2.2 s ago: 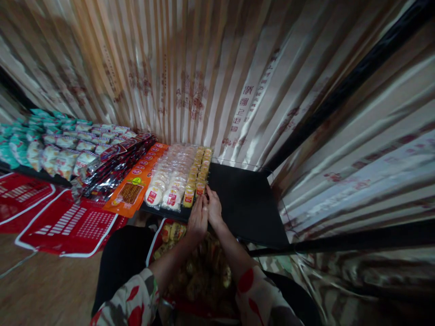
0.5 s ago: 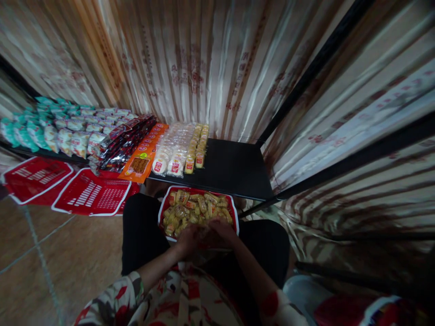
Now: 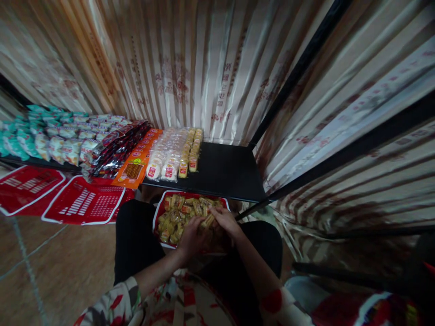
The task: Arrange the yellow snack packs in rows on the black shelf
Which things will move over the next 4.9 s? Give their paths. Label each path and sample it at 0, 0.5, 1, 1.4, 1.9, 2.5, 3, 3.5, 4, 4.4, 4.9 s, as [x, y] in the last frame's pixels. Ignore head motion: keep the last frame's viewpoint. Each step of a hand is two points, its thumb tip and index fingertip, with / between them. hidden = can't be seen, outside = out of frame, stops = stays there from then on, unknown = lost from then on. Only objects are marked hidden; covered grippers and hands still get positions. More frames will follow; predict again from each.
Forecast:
yellow snack pack: [209, 220] [202, 210] [204, 203] [197, 174] [193, 167] stops
yellow snack pack: hidden hidden hidden hidden hidden hidden hidden hidden [191, 220] [193, 212] [194, 202]
left hand: [206, 228]/[207, 220] [198, 204]/[198, 208] [202, 190]/[202, 194] [195, 184]/[196, 179] [194, 180]/[195, 172] [193, 179]/[194, 173] [186, 196]/[191, 195] [189, 228]/[191, 225] [184, 227]/[189, 221] [189, 212]/[191, 208] [190, 191]/[190, 197]
right hand: [209, 207]/[210, 215] [209, 208]/[209, 210] [205, 202]/[201, 194] [200, 177]/[201, 172] [197, 170]/[197, 166] [196, 171]/[196, 164] [197, 181]/[197, 174] [196, 225]/[190, 226] [197, 214]/[196, 213] [201, 208]/[198, 206] [198, 207]/[197, 202]

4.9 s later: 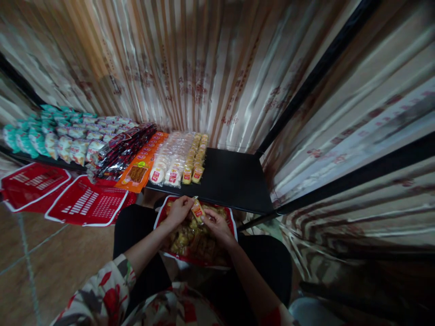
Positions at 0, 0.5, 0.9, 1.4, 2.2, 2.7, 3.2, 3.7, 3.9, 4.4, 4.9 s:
yellow snack pack: [198, 211] [203, 189] [197, 180] stops
left hand: [194, 199]/[193, 205] [196, 190]/[196, 184] [189, 190]/[192, 183] [189, 189]/[190, 179] [190, 195]/[194, 186] [188, 229]/[193, 227] [187, 243]/[191, 241] [179, 243]/[186, 237] [181, 247]/[186, 239] [188, 241]/[192, 241] [209, 241]/[213, 239]
right hand: [202, 217]/[200, 211] [201, 196]/[201, 191] [200, 184]/[201, 179] [198, 180]/[201, 171] [200, 181]/[204, 174] [202, 229]/[197, 227] [200, 245]/[193, 243] [198, 249]/[191, 248] [200, 247]/[194, 247] [204, 234]/[196, 240] [214, 216]/[212, 213]

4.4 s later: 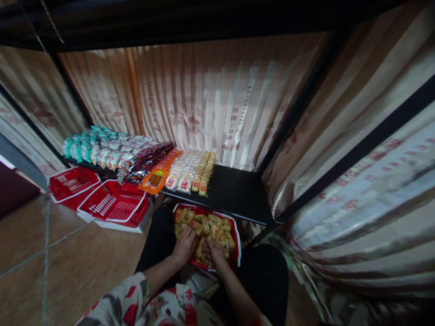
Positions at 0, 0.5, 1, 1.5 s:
yellow snack pack: hidden [216, 214] [221, 201] [225, 191]
left hand: [195, 238]/[198, 240] [213, 235]/[216, 235] [215, 209]/[217, 201] [222, 202]/[224, 192]
right hand: [209, 236]/[201, 242] [218, 214]/[217, 214] [224, 199]/[223, 196] [227, 187]/[227, 188]

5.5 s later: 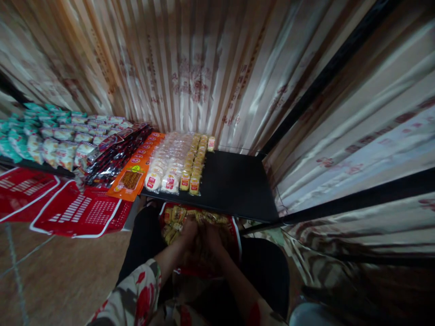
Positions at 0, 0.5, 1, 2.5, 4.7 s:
yellow snack pack: hidden hidden hidden [225, 195] [212, 147]
right hand: [205, 230]/[200, 222] [203, 226]/[200, 223] [207, 231]/[205, 222] [232, 197]/[232, 191] [215, 155]/[213, 152]

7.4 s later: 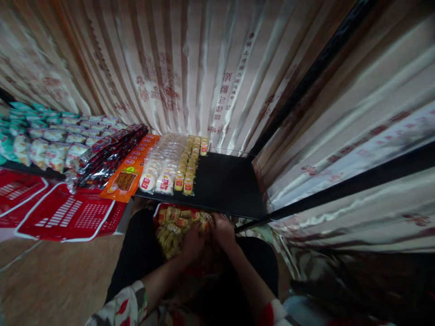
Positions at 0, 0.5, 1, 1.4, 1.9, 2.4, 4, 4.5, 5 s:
yellow snack pack: hidden [208, 220] [215, 228] [219, 237] [227, 228] [226, 210] [206, 149] [205, 152] [205, 152]
right hand: [211, 222]/[210, 218] [217, 223]/[215, 215] [220, 234]/[217, 229] [226, 242]/[225, 236] [232, 235]/[235, 233] [234, 214]/[232, 210] [209, 156]/[209, 150] [208, 158]/[208, 153] [213, 170]/[212, 163]

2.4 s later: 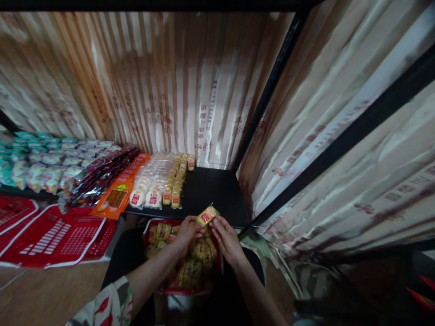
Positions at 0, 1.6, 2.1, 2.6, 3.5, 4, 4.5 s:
yellow snack pack: [207, 216] [192, 163] stops
left hand: [202, 223]/[199, 220] [195, 170]/[196, 168] [196, 170]/[197, 166] unknown
right hand: [214, 219]/[214, 216] [195, 170]/[195, 165] [195, 171]/[195, 167] [199, 182]/[198, 176] [207, 234]/[203, 232] [205, 231]/[201, 229] [208, 237]/[206, 240]

